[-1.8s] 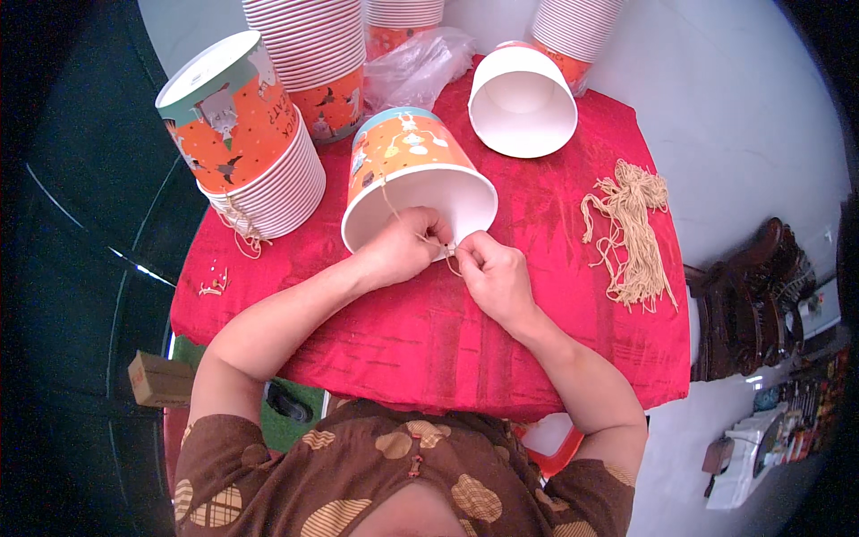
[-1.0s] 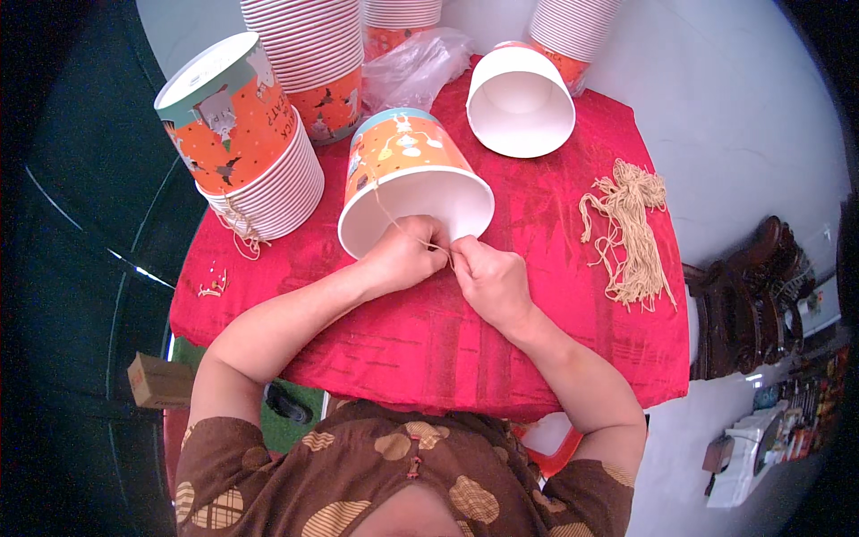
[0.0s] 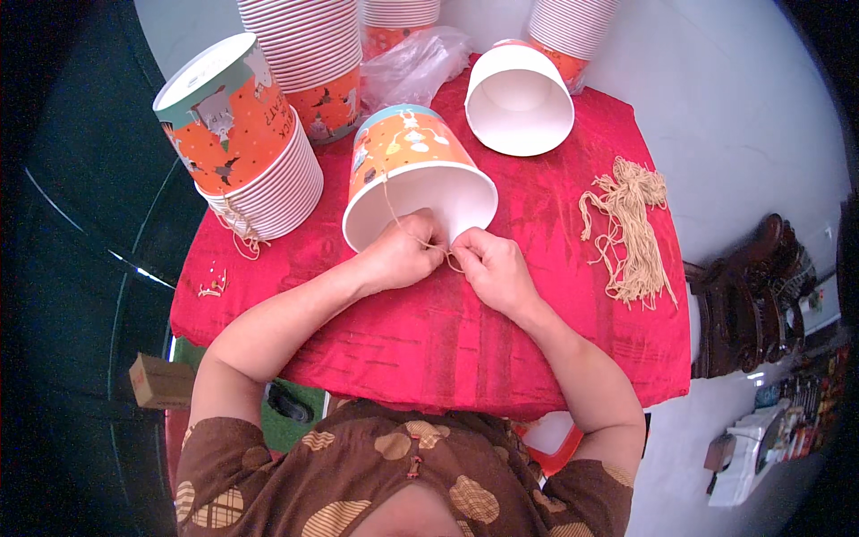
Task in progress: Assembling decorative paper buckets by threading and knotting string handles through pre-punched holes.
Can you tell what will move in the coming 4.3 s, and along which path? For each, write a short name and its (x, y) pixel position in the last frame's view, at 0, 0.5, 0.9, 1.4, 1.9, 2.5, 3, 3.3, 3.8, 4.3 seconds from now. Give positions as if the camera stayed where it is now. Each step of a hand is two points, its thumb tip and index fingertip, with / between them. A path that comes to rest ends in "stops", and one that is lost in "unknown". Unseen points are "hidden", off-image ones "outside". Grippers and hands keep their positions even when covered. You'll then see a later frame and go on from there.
orange decorated paper bucket: (417, 176) (414, 177) (411, 177) (409, 174) (408, 171) (431, 176) (428, 183) (422, 187) (413, 193) (410, 193)
tan string handle: (408, 232) (406, 226) (406, 228) (405, 225) (428, 238) (432, 215) (430, 218) (422, 220) (408, 226) (400, 231)
left hand: (442, 249)/(439, 248) (440, 251)/(436, 250) (438, 250)/(431, 247) (435, 242)/(428, 242) (435, 242)/(430, 238) (245, 313)/(259, 324) (232, 314)/(250, 325) (237, 314)/(251, 322) stops
right hand: (460, 248)/(461, 249) (457, 250)/(460, 249) (464, 260)/(465, 259) (471, 258)/(467, 254) (466, 244)/(468, 245) (480, 227)/(489, 254) (477, 226)/(484, 249) (474, 228)/(484, 254) (471, 233)/(481, 261) (468, 233)/(476, 259)

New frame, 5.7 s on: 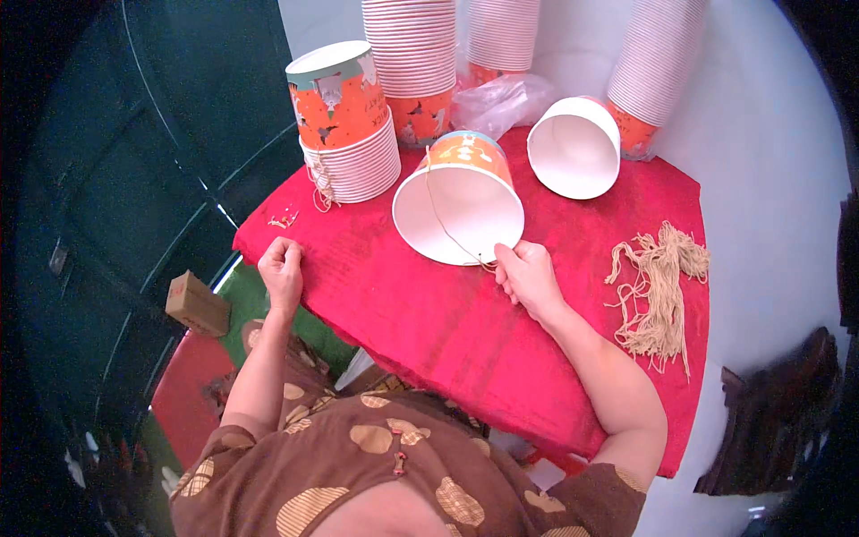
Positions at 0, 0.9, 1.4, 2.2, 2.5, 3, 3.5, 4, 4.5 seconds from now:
orange decorated paper bucket: (459, 197) (469, 197) (497, 198) (479, 202) stops
tan string handle: (442, 226) (455, 229) (489, 209) (467, 233) stops
left hand: (292, 245)/(297, 254) (297, 246)/(301, 254) (380, 248)/(375, 252) (469, 261)/(479, 261) (479, 281)/(479, 268) (477, 276)/(474, 274) (479, 276)/(477, 272) (478, 272)/(477, 270) (476, 266)/(477, 266)
right hand: (498, 244)/(501, 274) (504, 246)/(505, 273) (523, 248)/(518, 268) (511, 256)/(510, 286) (513, 262)/(509, 286) stops

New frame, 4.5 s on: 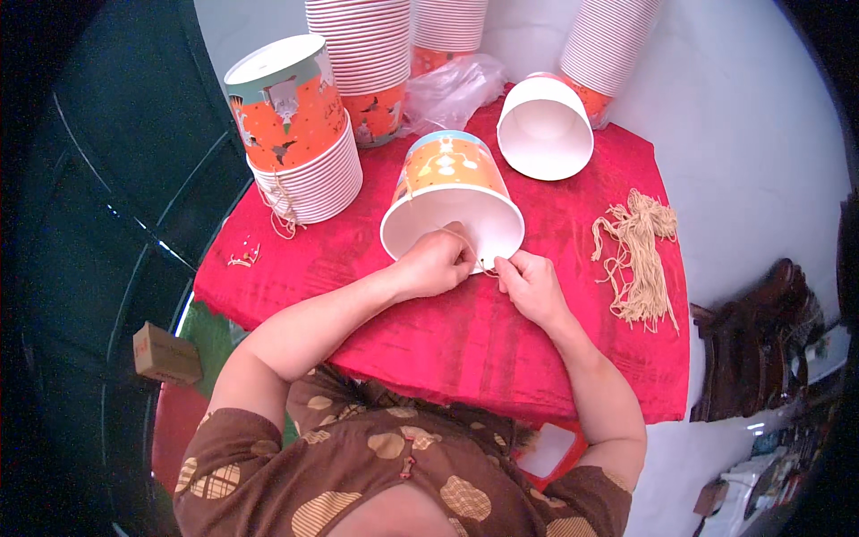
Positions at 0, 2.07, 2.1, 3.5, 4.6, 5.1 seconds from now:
tan string handle: (446, 232) (442, 248) (442, 248) (443, 300) (435, 301) (429, 305)
right hand: (498, 260)/(498, 274) (507, 274)/(507, 277) (510, 270)/(510, 274) (465, 331)/(466, 325) (491, 275)/(499, 280) (499, 271)/(499, 271)

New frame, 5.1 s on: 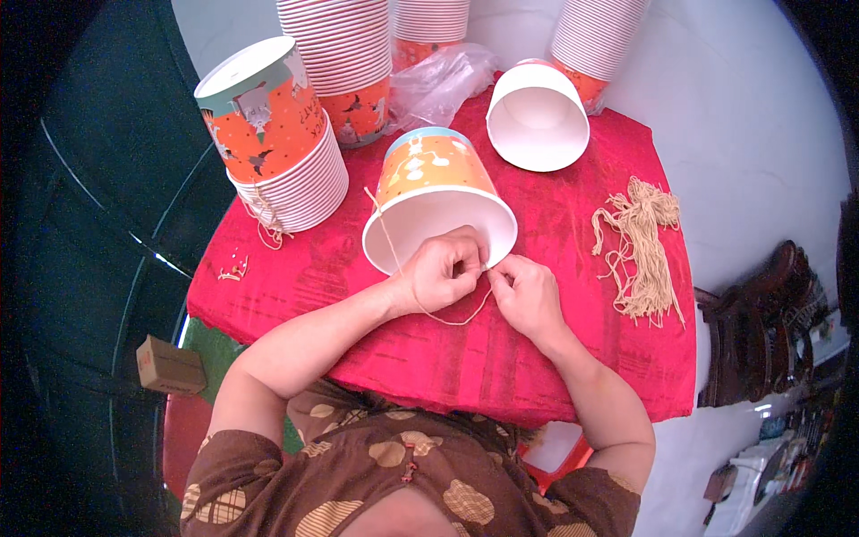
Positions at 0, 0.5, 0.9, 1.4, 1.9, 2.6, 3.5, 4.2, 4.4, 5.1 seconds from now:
orange decorated paper bucket: (438, 197) (441, 199) (439, 199) (439, 198) (443, 198) (497, 161) (483, 163) (521, 229) (524, 235) (486, 171)
tan string handle: (424, 310) (421, 311) (424, 310) (420, 303) (416, 303) (456, 260) (449, 253) (501, 339) (508, 344) (455, 252)
left hand: (476, 272)/(468, 275) (483, 277)/(473, 283) (479, 274)/(477, 277) (482, 268)/(478, 274) (483, 268)/(477, 276) (486, 268)/(462, 289) (448, 216)/(460, 229) (478, 268)/(478, 219) (477, 270)/(477, 221) (452, 225)/(464, 235)
right hand: (496, 271)/(496, 271) (496, 276)/(496, 276) (496, 277)/(497, 278) (498, 269)/(497, 266) (498, 264)/(493, 266) (527, 240)/(516, 253) (521, 243)/(507, 251) (535, 285)/(530, 249) (534, 279)/(529, 244) (504, 253)/(502, 268)

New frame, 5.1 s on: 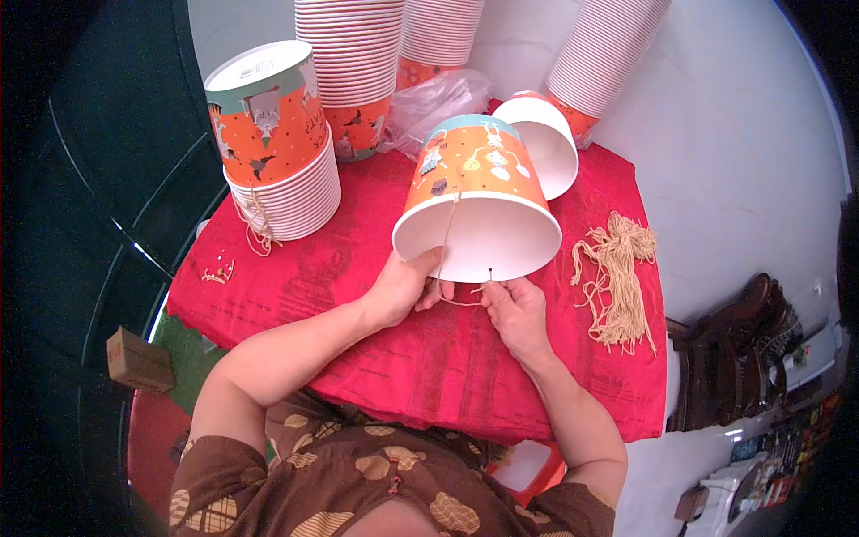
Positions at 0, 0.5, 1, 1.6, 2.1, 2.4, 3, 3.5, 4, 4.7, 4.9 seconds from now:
orange decorated paper bucket: (476, 199) (470, 203) (468, 201) (475, 201) (493, 219) (494, 226) (494, 222) (509, 222) (502, 221) stops
tan string handle: (440, 274) (438, 268) (439, 265) (448, 266) (486, 294) (487, 297) (485, 295) (529, 288) (537, 273) (548, 265) (549, 264)
left hand: (440, 248)/(451, 259) (439, 251)/(448, 263) (438, 247)/(448, 259) (429, 240)/(434, 250) (428, 265)/(426, 236) (417, 238)/(419, 201) (442, 247)/(432, 214) (451, 266)/(448, 257) (459, 295)/(459, 284) (457, 291)/(453, 288) (458, 289)/(456, 292)
right hand: (487, 278)/(484, 292) (487, 281)/(483, 294) (493, 279)/(483, 291) (509, 272)/(508, 281) (553, 257)/(554, 261) (564, 253)/(564, 254) (547, 265)/(566, 247) (475, 295)/(483, 249) (475, 296)/(478, 277) (472, 306)/(475, 300) (473, 304)/(473, 296)

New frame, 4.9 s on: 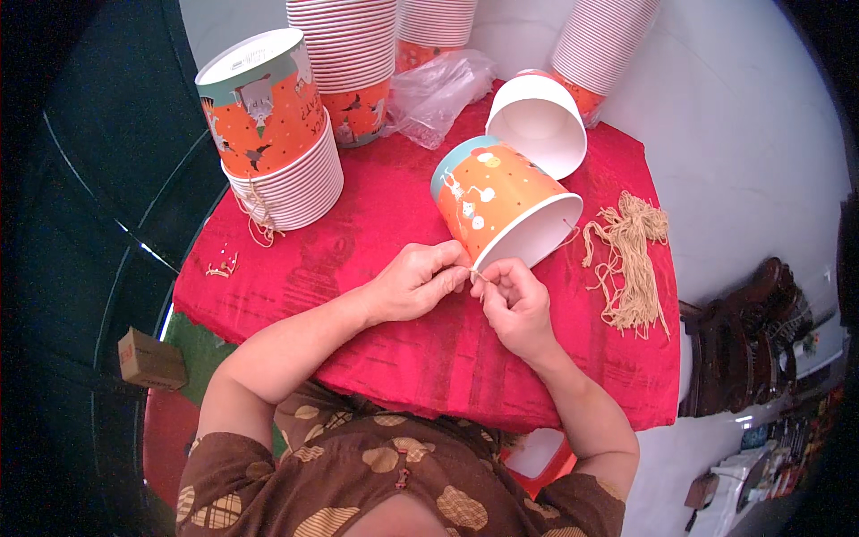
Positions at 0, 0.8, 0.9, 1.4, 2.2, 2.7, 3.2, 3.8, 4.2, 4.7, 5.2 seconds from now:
tan string handle: (560, 246) (548, 251) (549, 251) (547, 251) (548, 246) (548, 246) (547, 251) (541, 245) (544, 240) (545, 243) (542, 247)
left hand: (466, 274)/(464, 276) (465, 284)/(469, 281) (465, 284)/(466, 282) (467, 288)/(466, 282) (461, 285)/(460, 284) (452, 263)/(454, 265) (433, 225)/(432, 183) (424, 224)/(422, 187) (449, 249)/(449, 246) (469, 284)/(462, 292) (458, 287)/(454, 290)
right hand: (482, 289)/(482, 280) (482, 284)/(495, 281) (484, 284)/(497, 281) (486, 284)/(500, 291) (489, 289)/(496, 287) (482, 287)/(495, 286) (484, 283)/(497, 287) (486, 283)/(501, 291) (477, 287)/(493, 287) stops

